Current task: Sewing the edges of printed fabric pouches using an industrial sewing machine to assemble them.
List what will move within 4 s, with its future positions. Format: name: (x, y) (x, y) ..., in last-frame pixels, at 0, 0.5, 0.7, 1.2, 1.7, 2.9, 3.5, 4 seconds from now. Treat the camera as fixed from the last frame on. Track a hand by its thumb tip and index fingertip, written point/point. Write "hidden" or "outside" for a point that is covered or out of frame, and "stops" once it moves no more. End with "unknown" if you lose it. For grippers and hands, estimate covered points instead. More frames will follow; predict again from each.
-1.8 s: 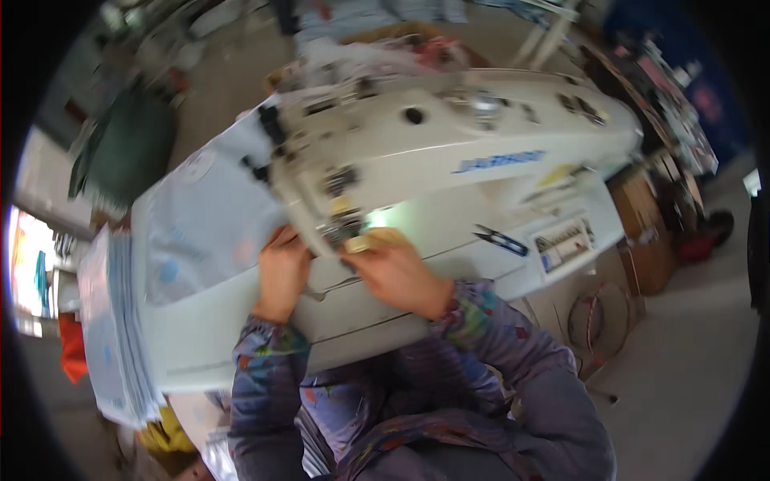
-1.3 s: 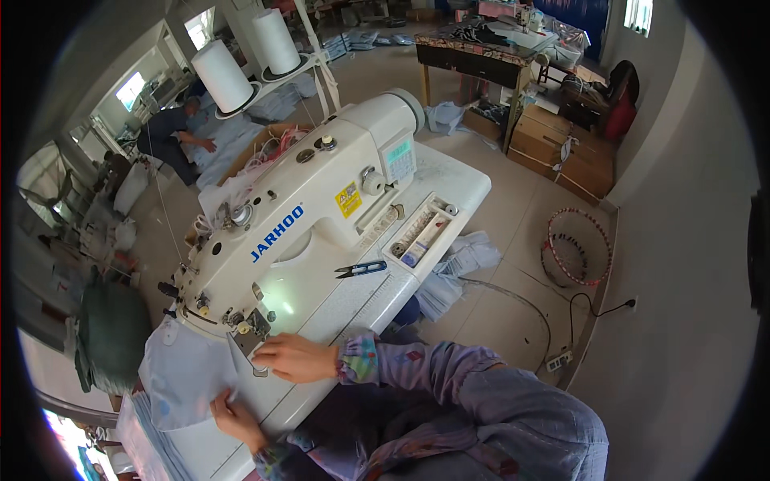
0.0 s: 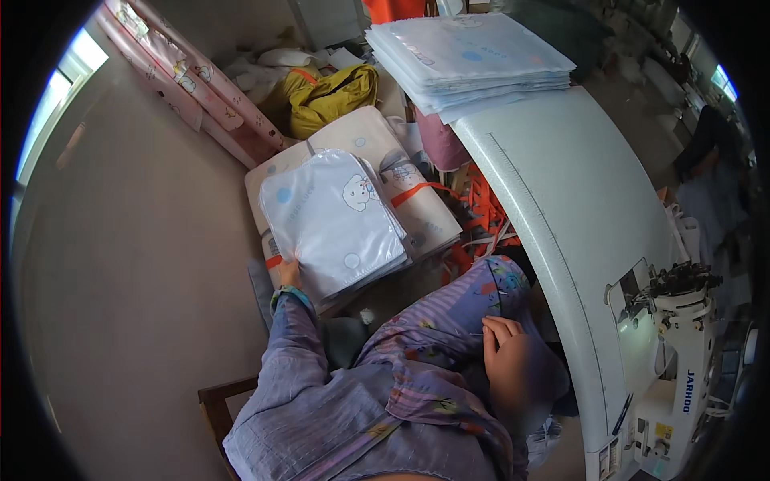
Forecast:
light blue printed fabric pouch: (333, 224) (526, 282) stops
light blue printed fabric pouch: (472, 51) (472, 51) (478, 52) (503, 79) (538, 258) (543, 272) (550, 282) (550, 281)
left hand: (294, 254)/(290, 249) (452, 101)/(454, 76) (466, 90)/(461, 72) (528, 130)/(527, 130) (613, 270)/(619, 258) (606, 305)/(619, 295) (611, 320)/(628, 309) (576, 257)/(589, 248)
right hand: (489, 328)/(487, 322) (508, 325)/(509, 318) (519, 332)/(521, 324) (538, 309)/(556, 285) (543, 323)/(567, 306) (520, 347)/(554, 333) (514, 360)/(550, 346) (524, 364)/(549, 360)

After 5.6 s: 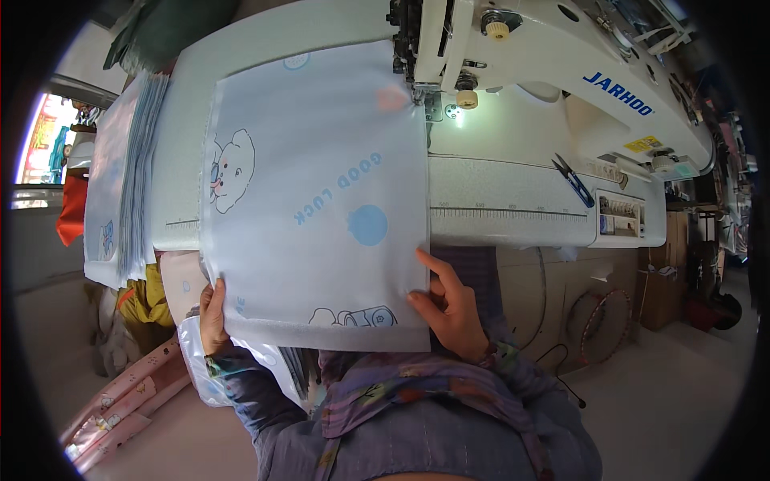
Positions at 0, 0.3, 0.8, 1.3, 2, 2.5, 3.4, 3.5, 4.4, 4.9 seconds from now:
light blue printed fabric pouch: (319, 198) (318, 189) (315, 132) (311, 83) (295, 111) (290, 179) (298, 186) (298, 189) (310, 100) (294, 107)
left hand: (219, 277)/(224, 270) (215, 270)/(219, 265) (212, 217)/(209, 222) (213, 160)/(202, 166) (237, 221)/(227, 236) (311, 287)/(311, 284) (363, 305)/(386, 275) (369, 303)/(390, 272) (337, 198)/(374, 172) (348, 180)/(381, 155)
right hand: (413, 299)/(421, 251) (416, 287)/(420, 242) (420, 226)/(417, 200) (390, 206)/(391, 148) (393, 181)/(403, 131) (363, 284)/(360, 276) (415, 171)/(419, 125) (417, 174)/(419, 126) (428, 181)/(419, 141) (420, 172)/(410, 135)

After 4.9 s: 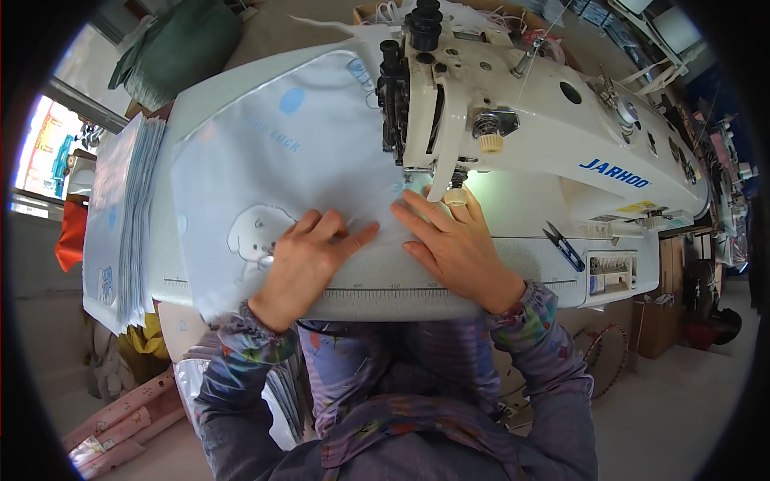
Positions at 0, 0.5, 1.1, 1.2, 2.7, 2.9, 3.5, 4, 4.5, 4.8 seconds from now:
light blue printed fabric pouch: (286, 178) (279, 230) (294, 247) (292, 256) (311, 167) (314, 143) (308, 111) (293, 128) (291, 279) (291, 259)
left hand: (341, 254)/(373, 230) (376, 246)/(396, 214) (183, 280)/(190, 286) (189, 299)/(198, 300) (219, 248)/(208, 271) (222, 221)/(209, 238) (213, 186)/(206, 189) (234, 250)/(249, 227) (374, 383)/(399, 357) (380, 359)/(408, 331)
right hand: (411, 246)/(401, 209) (417, 237)/(406, 203) (423, 231)/(404, 204) (426, 229)/(404, 204) (416, 259)/(409, 217) (419, 255)/(410, 216) (419, 252)/(410, 210) (419, 249)/(412, 209) (415, 235)/(417, 199) (418, 234)/(417, 201)

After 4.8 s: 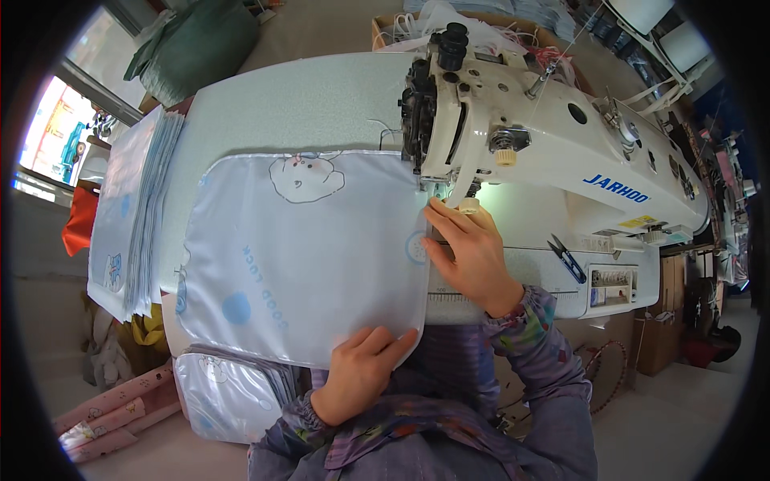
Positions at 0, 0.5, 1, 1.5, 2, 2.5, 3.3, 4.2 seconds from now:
light blue printed fabric pouch: (306, 259) (310, 198) (313, 141) (307, 117) (276, 156) (265, 317) (200, 416) (196, 405)
left hand: (386, 360)/(415, 334) (395, 297)/(419, 277) (389, 229)/(412, 216) (405, 189)/(409, 182) (306, 250)/(318, 240) (267, 399)/(263, 388) (168, 374)/(148, 378) (124, 234)/(125, 228)
right hand: (430, 241)/(430, 209) (439, 234)/(428, 210) (440, 233)/(428, 210) (441, 232)/(428, 210) (401, 262)/(381, 231) (346, 404)/(326, 393) (370, 338)/(355, 317) (356, 304)/(344, 276)

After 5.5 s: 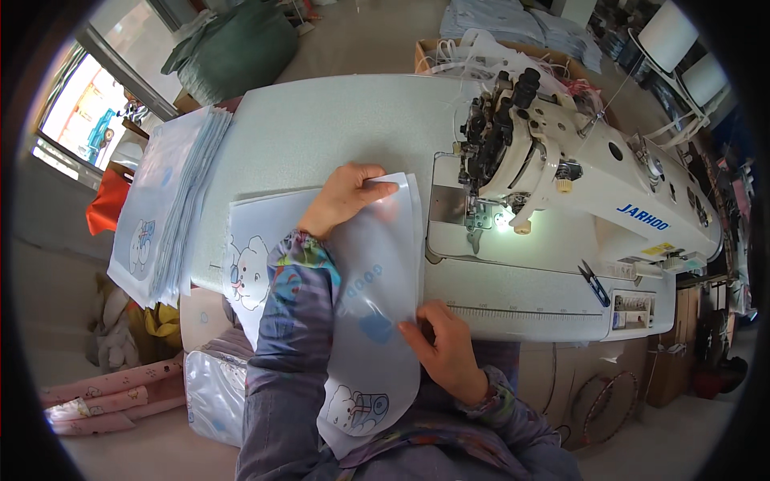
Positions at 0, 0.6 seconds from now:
left hand: (393, 188)/(385, 198) (398, 206)/(389, 199)
right hand: (406, 327)/(419, 320) (393, 353)/(399, 350)

